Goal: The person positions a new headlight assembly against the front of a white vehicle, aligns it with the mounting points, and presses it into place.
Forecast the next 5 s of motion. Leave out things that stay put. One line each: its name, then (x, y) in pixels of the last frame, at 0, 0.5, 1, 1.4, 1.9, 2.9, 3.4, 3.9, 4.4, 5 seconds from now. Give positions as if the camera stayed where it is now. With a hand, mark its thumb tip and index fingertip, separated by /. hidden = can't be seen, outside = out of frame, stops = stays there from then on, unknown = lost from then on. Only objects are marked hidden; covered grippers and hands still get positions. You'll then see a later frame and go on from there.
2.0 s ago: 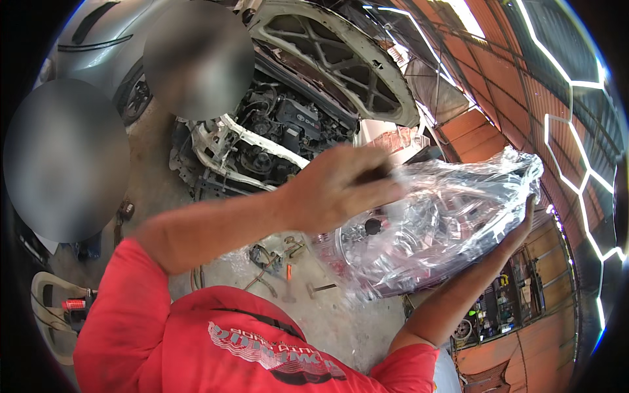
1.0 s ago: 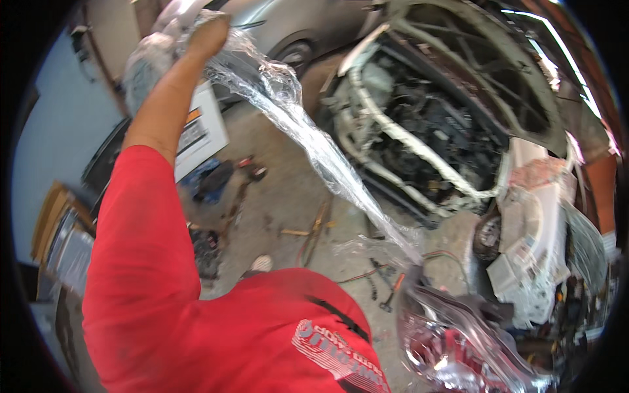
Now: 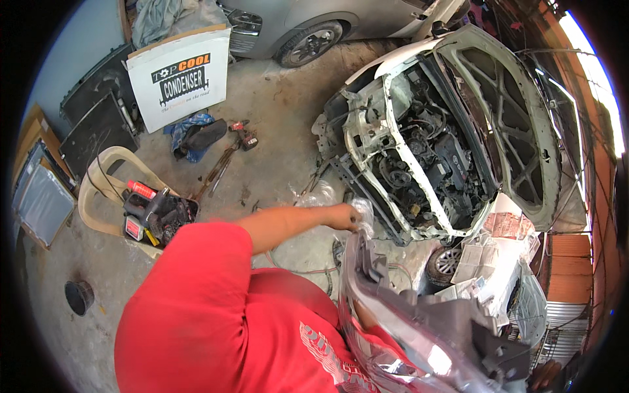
clear and chrome headlight assembly: (418, 334) (419, 324) (448, 238) (406, 153) (357, 127) (340, 119) (344, 112) stops
clear plastic wrap: (339, 206) (238, 112) (265, 101) stops
metal locking pliers: hidden hidden hidden hidden (373, 202) hidden hidden hidden (337, 172) (335, 174)
left hand: (354, 231)/(360, 223) (174, 68)/(165, 71) (260, 127)/(252, 138) (329, 75)/(339, 73) (344, 58)/(349, 74) (353, 67)/(347, 81) (360, 67)/(353, 79) (364, 64)/(355, 75) (365, 65)/(357, 78) (363, 70)/(355, 79)
right hand: (493, 360)/(492, 338) (527, 357)/(529, 327) (566, 292)/(564, 250) (506, 241)/(500, 208) (397, 199)/(388, 196) (358, 176)/(352, 176) (356, 175)/(353, 178) (355, 170)/(349, 176) stops

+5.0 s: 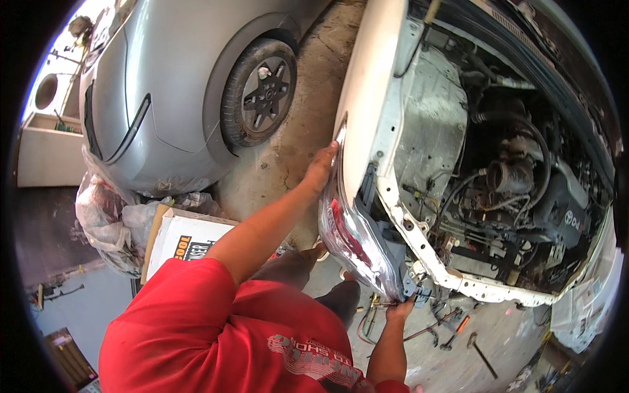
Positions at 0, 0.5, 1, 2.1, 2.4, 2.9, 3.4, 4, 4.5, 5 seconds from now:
clear and chrome headlight assembly: (356, 236) (361, 236) (356, 238) (352, 238) (355, 239) (352, 238) (355, 242) (363, 233) (365, 230) (365, 224)
left hand: (333, 144)/(338, 152) (345, 146)/(338, 151) (331, 149)/(332, 152) (325, 137)/(335, 146) (323, 131)/(331, 139) (319, 130)/(327, 135) (333, 136)/(333, 140) (349, 146)/(338, 144) (349, 139)/(335, 138) (318, 165)/(322, 164)

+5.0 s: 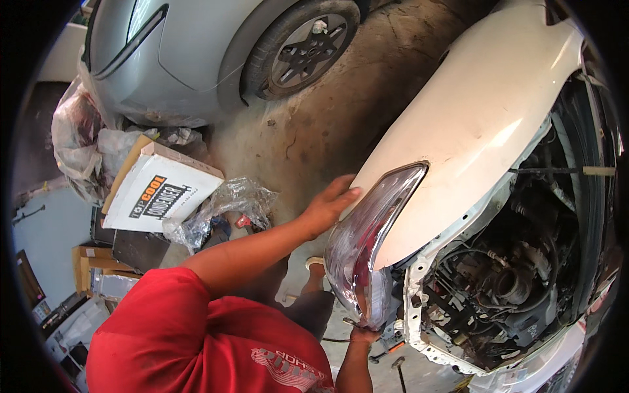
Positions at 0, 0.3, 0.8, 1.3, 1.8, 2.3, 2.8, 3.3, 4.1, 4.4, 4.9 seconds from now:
clear and chrome headlight assembly: (364, 251) (375, 251) (380, 252) (371, 246) (352, 257) (343, 257) (342, 261) (341, 256) (351, 262) (351, 258) (354, 252)
left hand: (355, 189)/(353, 179) (332, 225)/(349, 235) (341, 217)/(355, 225) (343, 209)/(364, 225) (341, 209)/(357, 218) (336, 206)/(353, 215) (335, 208)/(346, 215) (329, 195)/(341, 198) (340, 191)/(350, 196) (339, 185)/(348, 191) (344, 193)/(359, 202)
right hand: (384, 322)/(379, 310) (387, 322)/(383, 309) (389, 320)/(385, 307) (387, 321)/(382, 312) (383, 319)/(379, 311) (376, 316)/(374, 312) (382, 313)/(366, 315) (380, 307)/(368, 307) (372, 312)/(371, 309) (372, 314)/(368, 307) (357, 334)/(364, 333)

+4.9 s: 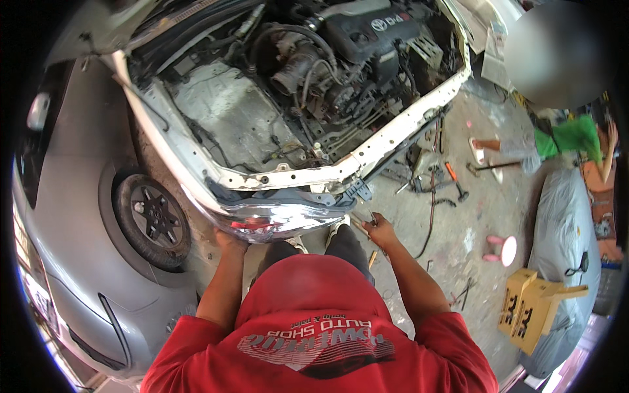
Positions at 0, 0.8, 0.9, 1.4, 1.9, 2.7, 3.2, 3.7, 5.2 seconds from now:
clear and chrome headlight assembly: (275, 216) (258, 196) (251, 198) (247, 194) (252, 189) (265, 181) (255, 187) (253, 189) (256, 212)
metal locking pliers: (368, 228) (222, 163) (220, 166) (218, 161) (217, 166) (215, 156) (214, 152) (210, 152) (322, 224)
left hand: (217, 220)/(233, 208) (231, 207)/(238, 208) (229, 208)/(236, 210) (256, 220)/(244, 223) (259, 221)/(248, 218) (252, 214)/(269, 207) (246, 218)/(263, 208) (247, 213)/(255, 205) (238, 221)/(211, 222)
right hand: (364, 223)/(374, 214) (219, 183)/(211, 146) (218, 183)/(208, 152) (217, 178)/(213, 147) (216, 183)/(212, 150) (215, 175)/(216, 144) (215, 170)/(219, 139) (211, 171)/(217, 139) (309, 218)/(301, 209)

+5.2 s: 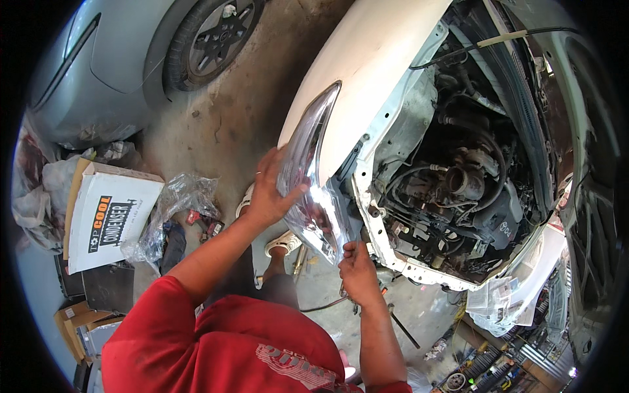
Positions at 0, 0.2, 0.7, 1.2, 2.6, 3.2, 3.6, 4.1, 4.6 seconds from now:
clear and chrome headlight assembly: (316, 196) (318, 195) (318, 197) (307, 190) (287, 237) (219, 318) (336, 361) (290, 357) (212, 317)
metal locking pliers: (347, 278) (347, 277) (348, 158) (364, 207) (313, 324) hidden hidden hidden hidden
left hand: (304, 187)/(282, 148) (327, 188)/(299, 135) (329, 187)/(298, 130) (266, 149)/(260, 156) (260, 220)/(275, 224) (183, 245)/(199, 234) (308, 260)/(318, 248) (293, 290)/(290, 281) (375, 197)/(408, 193)
right hand: (345, 262)/(347, 248) (341, 250)/(338, 243) (348, 159)/(346, 148) (362, 207)/(362, 206) (310, 313)/(317, 302) (311, 357)/(322, 335) outside (248, 392)/(252, 386) (207, 303)/(194, 299)

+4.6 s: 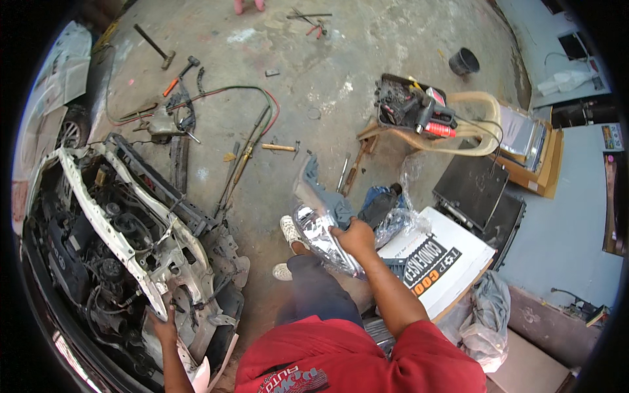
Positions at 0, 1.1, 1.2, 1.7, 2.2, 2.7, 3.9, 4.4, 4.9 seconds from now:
clear and chrome headlight assembly: (329, 224) (392, 220) (391, 219) (392, 226) (388, 229) stops
metal locking pliers: hidden hidden hidden (385, 263) (348, 293) (311, 244) (229, 372) (221, 368) (223, 365)
left hand: (168, 310)/(145, 309) (155, 308)/(133, 310) (149, 310)/(127, 313) (141, 310)/(118, 315) (151, 315)/(128, 319) (186, 308)/(165, 308) (243, 380)/(240, 374) (238, 373)/(235, 364) (239, 366)/(235, 358)
right hand: (331, 229)/(349, 225) (406, 226)/(401, 228) (404, 228)/(398, 228) (397, 247)/(389, 249) (342, 283)/(343, 284) (309, 248)/(305, 242) (211, 374)/(202, 368) stops

